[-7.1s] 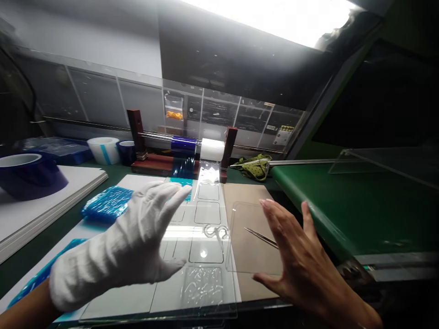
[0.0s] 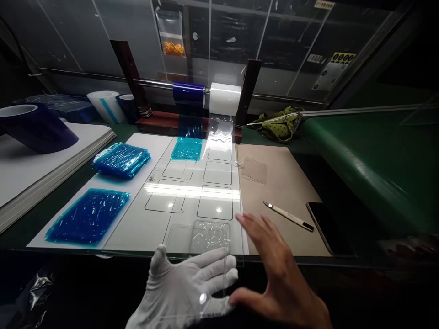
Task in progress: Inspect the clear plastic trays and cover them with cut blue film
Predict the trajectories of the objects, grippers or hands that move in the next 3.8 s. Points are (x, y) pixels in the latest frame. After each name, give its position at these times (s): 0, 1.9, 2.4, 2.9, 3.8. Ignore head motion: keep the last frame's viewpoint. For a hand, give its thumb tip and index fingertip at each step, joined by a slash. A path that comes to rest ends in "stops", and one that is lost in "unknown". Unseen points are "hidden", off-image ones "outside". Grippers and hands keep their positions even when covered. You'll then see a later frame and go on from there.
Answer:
clear plastic tray: (198, 265) (216, 204) stops
clear plastic tray: (254, 170) (248, 167) (255, 165) (212, 245) (206, 254)
right hand: (231, 281)/(241, 218) (231, 172)/(238, 159) (245, 153)/(243, 160) (260, 244)/(244, 248) (232, 245)/(228, 251)

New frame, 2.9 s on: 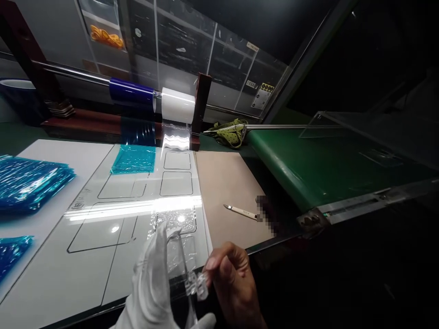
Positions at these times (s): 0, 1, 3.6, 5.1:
clear plastic tray: (175, 270) (166, 285) hidden (170, 308)
slim craft knife: (242, 212) (242, 212) (236, 213) (188, 306)
right hand: (221, 255)/(208, 264) (196, 264)/(193, 271) (230, 212)/(225, 215) outside/(193, 322)

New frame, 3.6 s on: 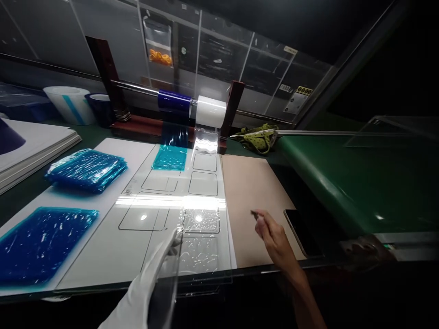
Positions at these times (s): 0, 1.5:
slim craft knife: (264, 222) (216, 305)
right hand: (259, 220)/(251, 222) outside/(218, 324)

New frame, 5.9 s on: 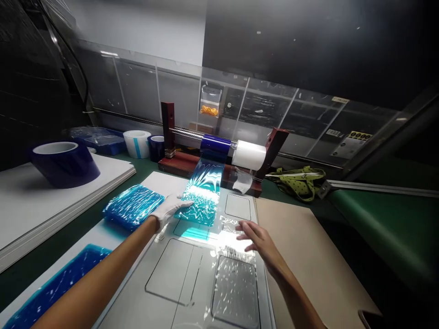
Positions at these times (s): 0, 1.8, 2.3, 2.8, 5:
clear tray with wrinkled film: (235, 289) (235, 289) (235, 289) (235, 289) (184, 244)
slim craft knife: hidden outside outside (252, 323) outside
blue film strip: (200, 199) (175, 267) stops
right hand: (243, 221)/(236, 224) outside outside (234, 319)/(232, 328) outside/(277, 326)

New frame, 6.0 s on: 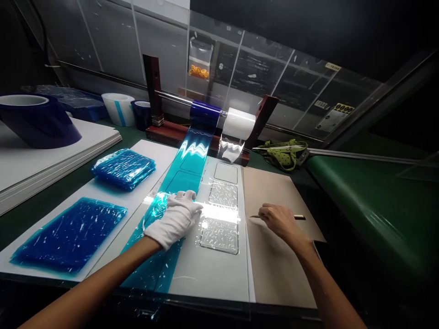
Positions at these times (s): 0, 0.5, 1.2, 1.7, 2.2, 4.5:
clear plastic tray: (219, 228) (221, 230) (190, 166) (186, 175) (183, 181) (183, 181)
slim craft knife: (277, 217) (265, 254) (277, 260) (259, 258) (242, 256) (239, 269)
left hand: (202, 209)/(198, 205) (208, 253)/(208, 230) (199, 174)/(196, 175) unknown
right hand: (264, 214)/(261, 222) (251, 249)/(251, 253) (271, 257)/(268, 261) unknown

